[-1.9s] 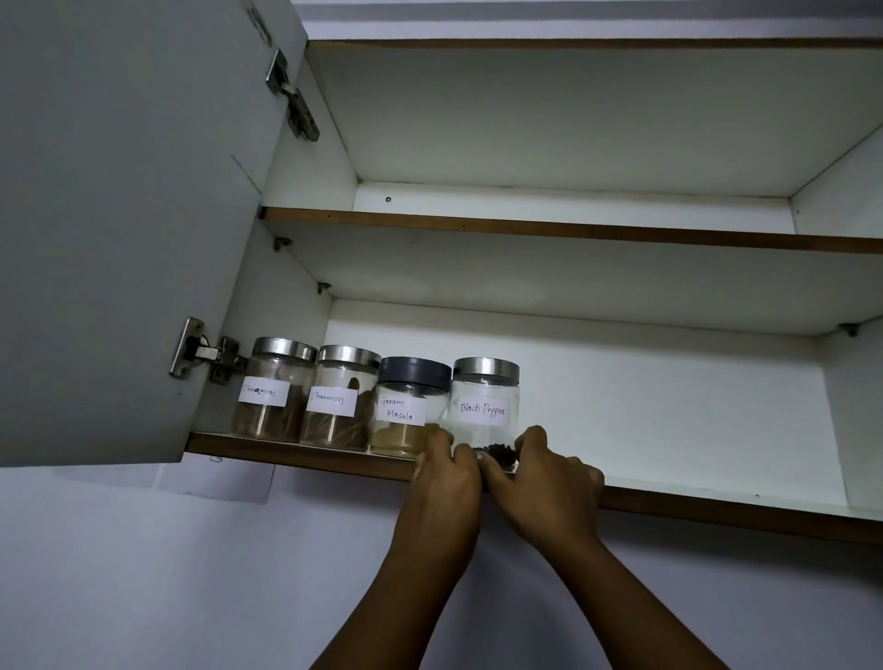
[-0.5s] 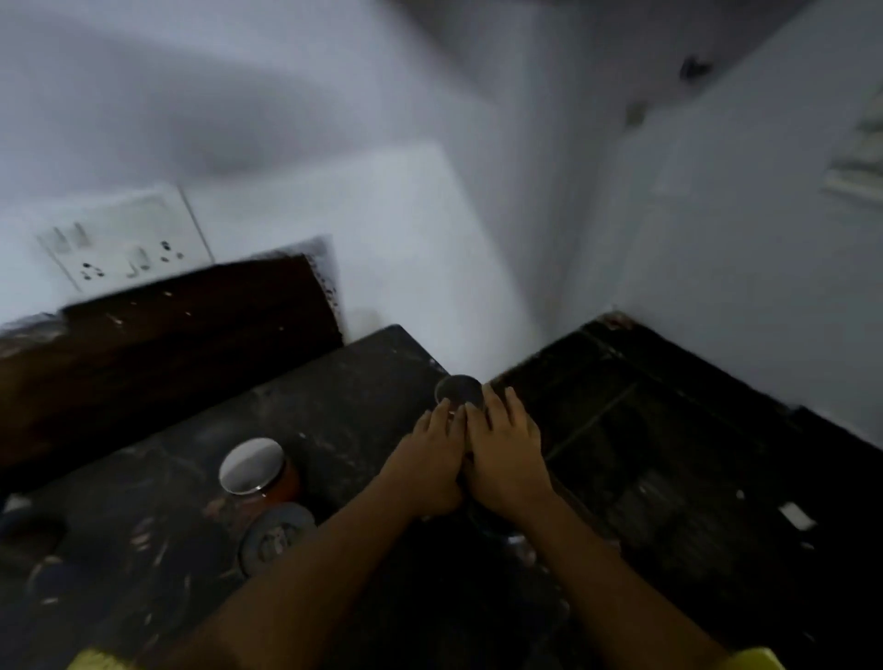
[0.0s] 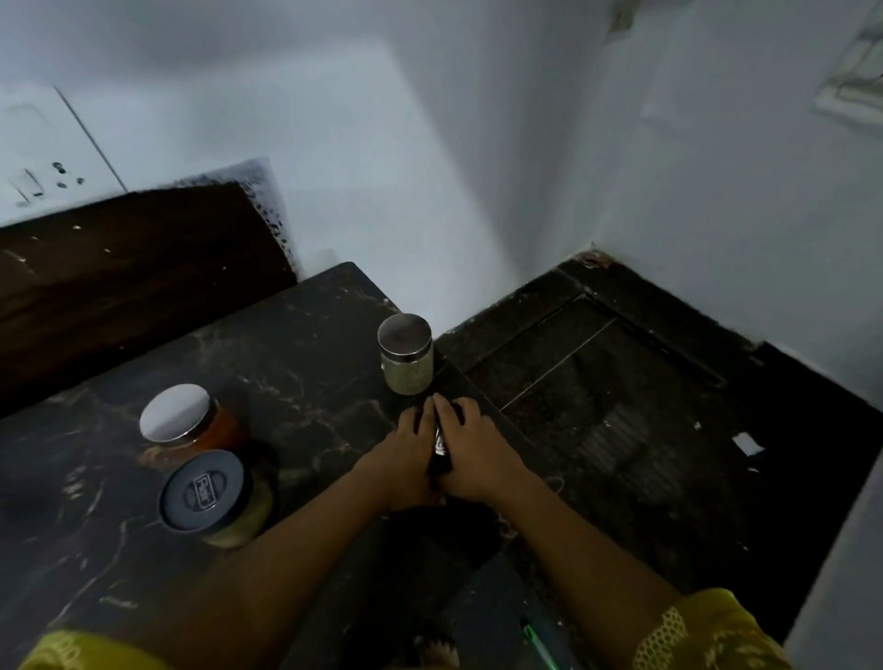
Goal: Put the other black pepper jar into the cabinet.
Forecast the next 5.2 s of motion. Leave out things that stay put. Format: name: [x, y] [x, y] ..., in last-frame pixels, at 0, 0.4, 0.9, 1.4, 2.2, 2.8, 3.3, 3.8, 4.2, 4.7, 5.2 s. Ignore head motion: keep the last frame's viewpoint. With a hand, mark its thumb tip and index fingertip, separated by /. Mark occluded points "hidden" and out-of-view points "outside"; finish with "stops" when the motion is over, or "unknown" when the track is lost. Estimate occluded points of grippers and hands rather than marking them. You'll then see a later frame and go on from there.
black pepper jar with dark grey lid: [439, 442] [404, 414] [123, 375] outside outside outside hidden hidden hidden hidden hidden
left hand: [447, 503]/[434, 394] [425, 465]/[369, 360] [139, 401]/[82, 351] outside outside outside unknown
right hand: [425, 477]/[435, 393] [379, 434]/[408, 354] [170, 377]/[161, 338] outside outside outside outside unknown

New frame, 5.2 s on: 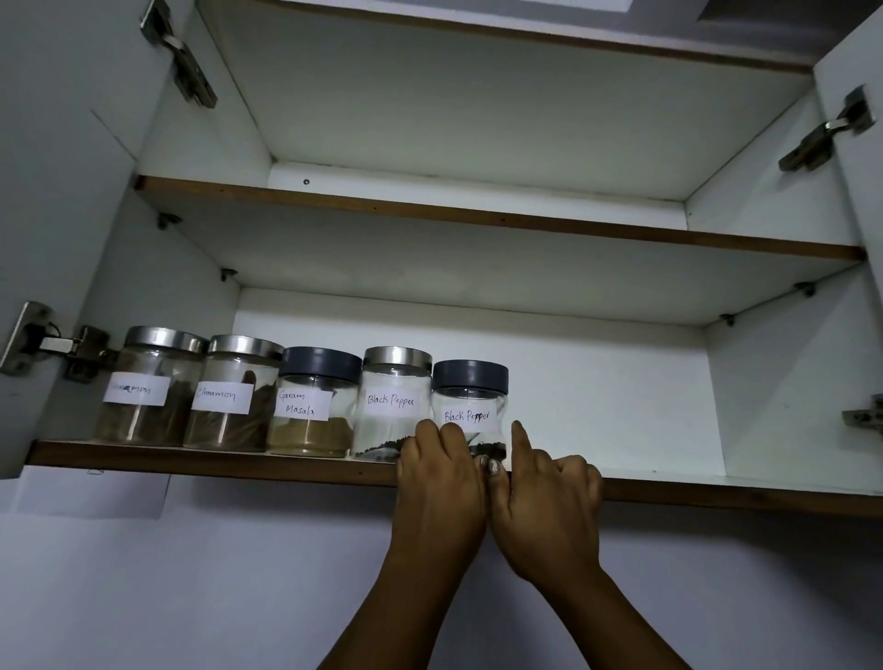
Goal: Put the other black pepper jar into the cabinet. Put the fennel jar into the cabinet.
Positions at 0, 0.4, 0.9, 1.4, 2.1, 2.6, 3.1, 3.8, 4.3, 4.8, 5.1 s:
left hand: [474, 484]/[460, 470] [515, 520]/[489, 464] outside unknown
right hand: [496, 459]/[514, 415] [503, 553]/[530, 461] outside unknown

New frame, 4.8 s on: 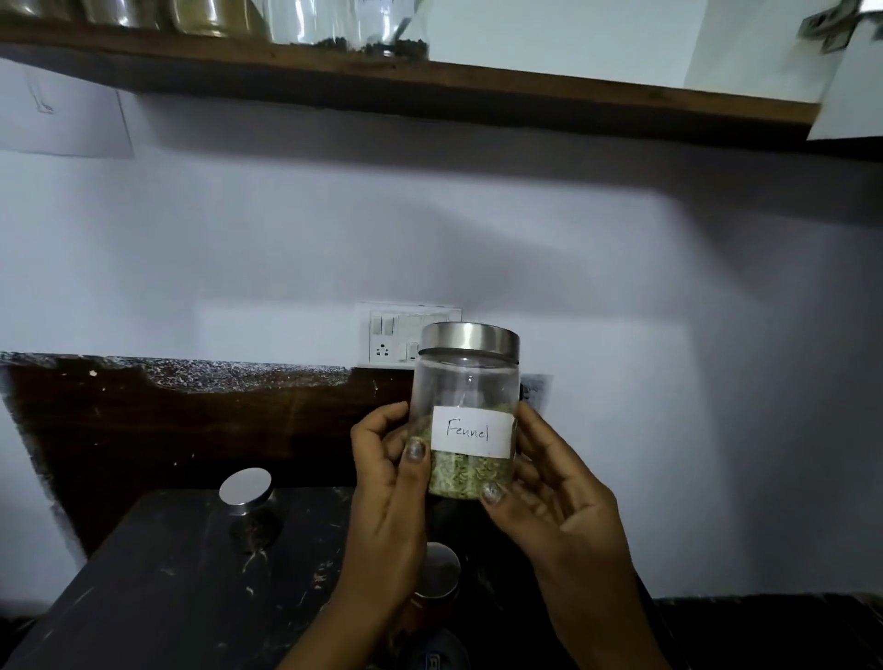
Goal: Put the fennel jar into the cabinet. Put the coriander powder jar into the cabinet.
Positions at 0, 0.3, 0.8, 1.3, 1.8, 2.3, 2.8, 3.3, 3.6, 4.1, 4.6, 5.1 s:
fennel jar with steel lid: [466, 410] [471, 307] outside outside outside outside outside stops
coriander powder jar with dark grey lid: [436, 655] [436, 655] [436, 655] [436, 655] [436, 655] [436, 655] [436, 655] [436, 655] outside outside [428, 592] [439, 563]
left hand: [415, 445]/[416, 405] [470, 384]/[436, 325] [502, 96]/outside [480, 31]/outside [470, 45]/[455, 39] [465, 85]/[461, 60] [470, 427]/[470, 363] [426, 663]/[410, 575] outside/[420, 599] outside/[403, 601] [423, 571]/[391, 533] [431, 574]/[408, 541]
right hand: [475, 498]/[510, 403] [481, 417]/[521, 332] [503, 144]/[563, 38] [490, 54]/[516, 13] [491, 53]/[509, 44] [493, 73]/[521, 40] [452, 381]/[466, 327] [413, 624]/[443, 553] [421, 627]/[459, 562] [443, 600]/[461, 565] [430, 607]/[448, 547] [461, 576]/[439, 551]

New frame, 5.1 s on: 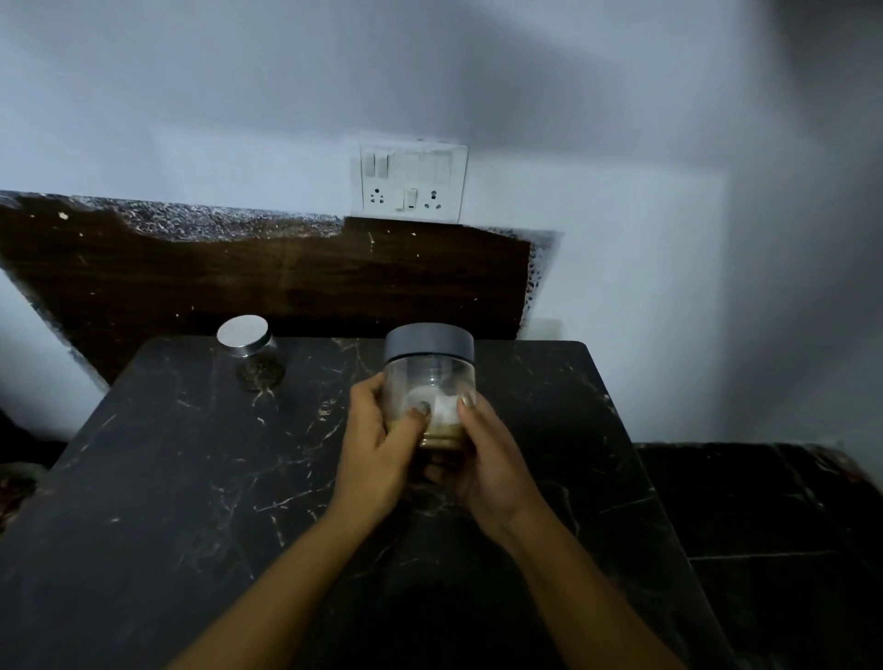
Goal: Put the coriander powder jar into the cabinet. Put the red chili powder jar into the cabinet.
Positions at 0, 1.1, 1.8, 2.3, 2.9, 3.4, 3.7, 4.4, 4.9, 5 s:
coriander powder jar with dark grey lid: [429, 388] [445, 354] [507, 69] outside outside outside outside outside stops
left hand: [421, 398]/[399, 371] [409, 385]/[406, 359] [457, 204]/[449, 137] outside outside outside outside [496, 170]/[520, 106] [439, 404]/[440, 344] [443, 439]/[437, 371]
right hand: [452, 401]/[431, 381] [463, 402]/[472, 363] [502, 226]/[540, 156] outside outside outside outside [498, 148]/[525, 53] [423, 388]/[442, 330] [419, 419]/[434, 358]

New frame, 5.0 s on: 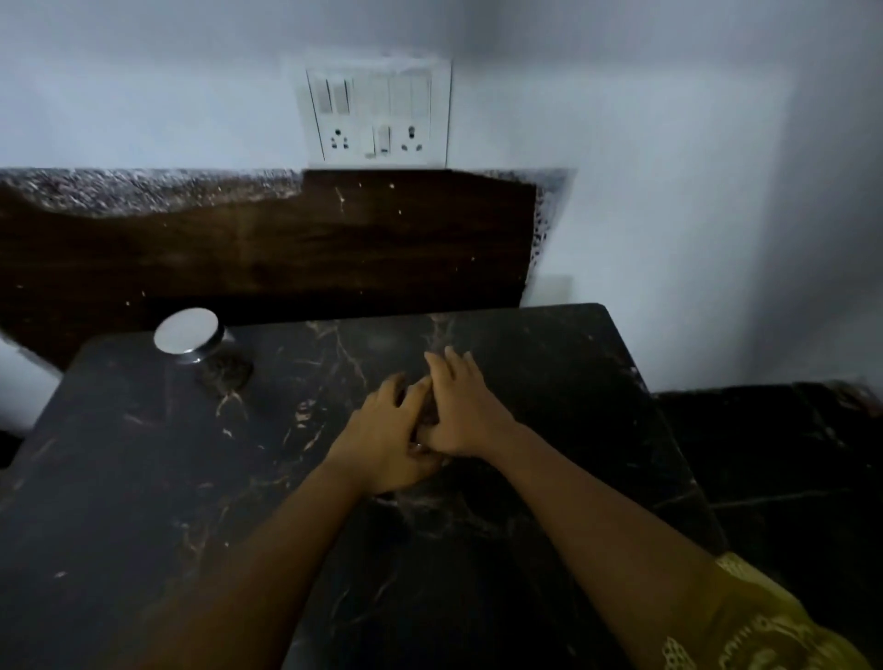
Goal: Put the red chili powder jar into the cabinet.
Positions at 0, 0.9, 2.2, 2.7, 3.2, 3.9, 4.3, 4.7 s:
red chili powder jar with steel lid: [425, 435] [437, 374] [547, 218] hidden hidden hidden hidden hidden
left hand: [444, 456]/[431, 369] [425, 338]/[431, 284] [563, 270]/[435, 105] [775, 175]/outside unknown
right hand: [412, 430]/[426, 349] [431, 346]/[471, 254] [604, 337]/[641, 154] [865, 211]/[876, 19] unknown

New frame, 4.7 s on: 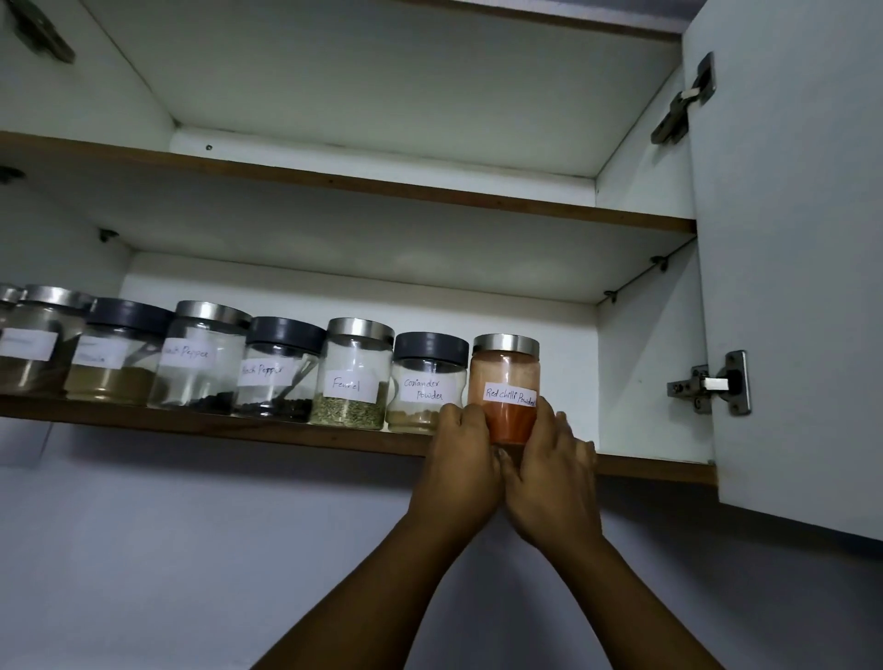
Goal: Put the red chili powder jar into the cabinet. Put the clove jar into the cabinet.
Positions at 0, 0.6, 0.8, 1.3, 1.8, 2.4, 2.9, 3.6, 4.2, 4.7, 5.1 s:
cloves jar with steel lid: outside outside outside outside outside outside outside outside [650, 574] [615, 401] [593, 399]
left hand: [497, 431]/[490, 406] outside outside outside outside outside outside outside [662, 644]/[608, 533] [613, 424]/[580, 381] [590, 432]/[568, 391]
right hand: [492, 441]/[537, 397] outside outside outside outside outside outside outside [665, 654]/[727, 585] [620, 438]/[646, 385] [612, 423]/[623, 413]

